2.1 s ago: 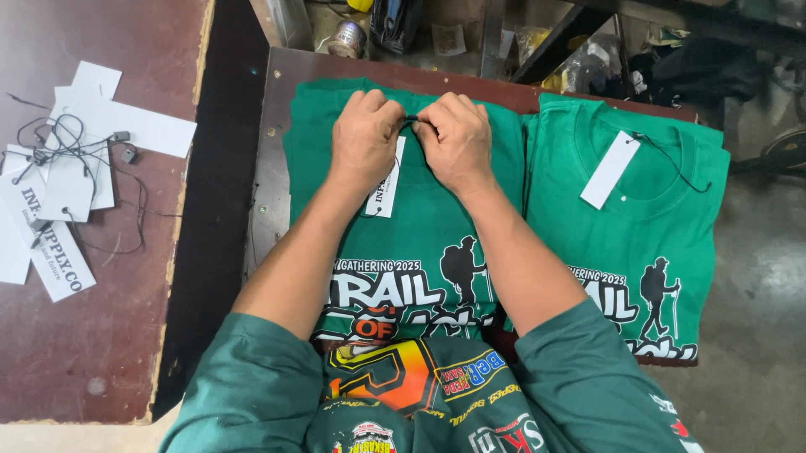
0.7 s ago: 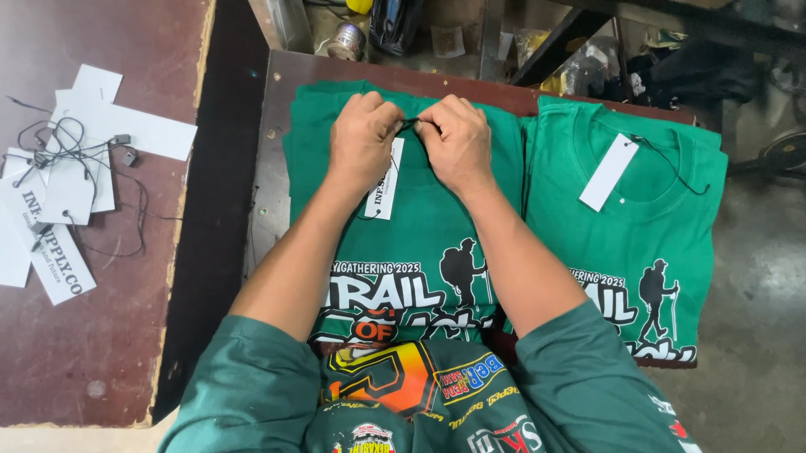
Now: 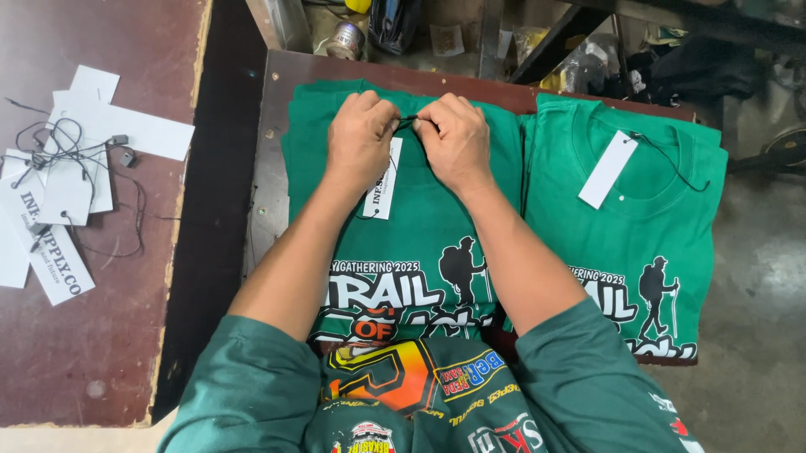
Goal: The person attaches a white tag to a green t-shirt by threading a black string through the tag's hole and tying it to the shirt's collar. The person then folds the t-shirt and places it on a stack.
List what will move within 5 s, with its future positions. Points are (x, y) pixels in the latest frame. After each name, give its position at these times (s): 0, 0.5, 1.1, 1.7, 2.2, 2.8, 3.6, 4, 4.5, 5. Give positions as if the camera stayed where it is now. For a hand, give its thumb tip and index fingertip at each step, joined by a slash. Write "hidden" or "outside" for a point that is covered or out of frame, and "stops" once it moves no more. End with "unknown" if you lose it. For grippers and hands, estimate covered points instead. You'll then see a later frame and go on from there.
right hand: (416, 121)/(423, 126) (415, 122)/(422, 127) (413, 121)/(421, 126) (418, 122)/(420, 111) (411, 115)/(410, 110) (405, 122)/(414, 127) (404, 122)/(403, 124) (407, 126)/(413, 127) stops

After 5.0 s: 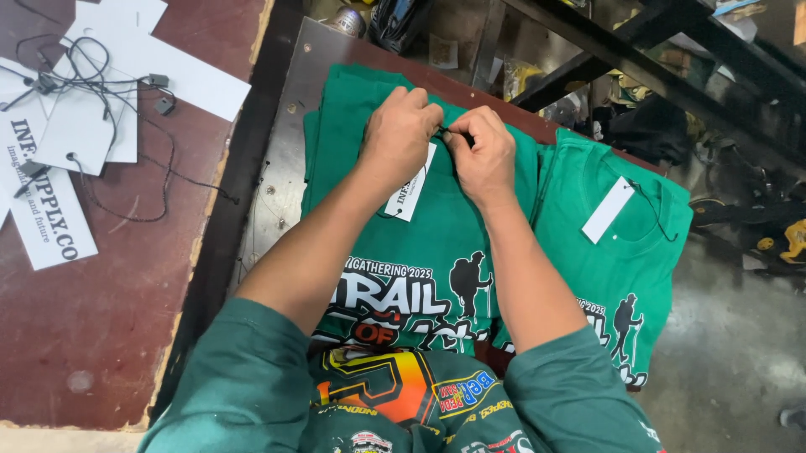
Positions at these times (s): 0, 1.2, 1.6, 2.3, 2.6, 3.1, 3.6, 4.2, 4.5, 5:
left hand: (429, 114)/(418, 132) (424, 112)/(424, 134) (423, 113)/(421, 134) (410, 125)/(423, 129) stops

